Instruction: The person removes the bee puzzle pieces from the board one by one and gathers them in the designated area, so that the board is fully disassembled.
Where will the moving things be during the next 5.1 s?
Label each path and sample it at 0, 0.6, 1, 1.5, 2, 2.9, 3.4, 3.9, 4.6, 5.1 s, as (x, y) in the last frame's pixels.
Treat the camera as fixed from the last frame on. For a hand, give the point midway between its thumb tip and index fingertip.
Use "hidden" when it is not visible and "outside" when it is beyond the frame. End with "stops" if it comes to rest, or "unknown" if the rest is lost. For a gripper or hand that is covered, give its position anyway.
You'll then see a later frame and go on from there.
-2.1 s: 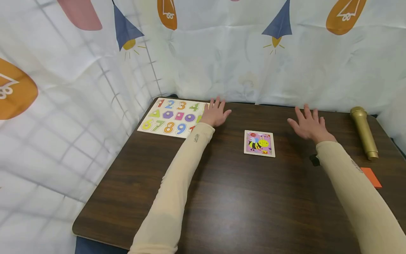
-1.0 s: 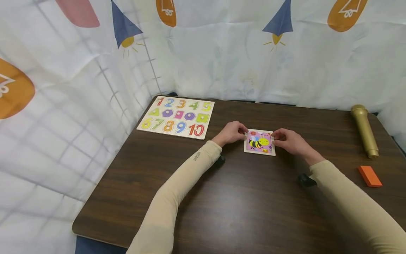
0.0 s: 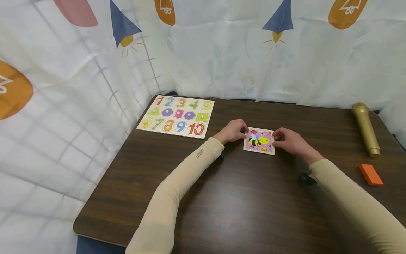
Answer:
right hand: (269, 140) (263, 135) (252, 131) (249, 131) (250, 133) (249, 132) (248, 132) (248, 133) stops

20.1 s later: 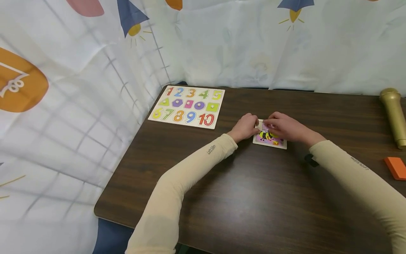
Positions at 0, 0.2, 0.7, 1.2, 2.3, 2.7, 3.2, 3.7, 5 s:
pink puzzle piece with red spot: (266, 126) (267, 126) (269, 126) (270, 126) (306, 115) stops
right hand: (262, 128) (263, 128) (264, 129) (265, 129) (301, 116) (300, 114) (300, 114) (299, 114) (263, 126)

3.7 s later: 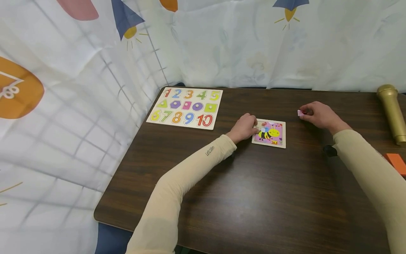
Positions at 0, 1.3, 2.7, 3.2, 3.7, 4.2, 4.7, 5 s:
right hand: (297, 113) (261, 125) (261, 125) (261, 123) (263, 125) (267, 127) stops

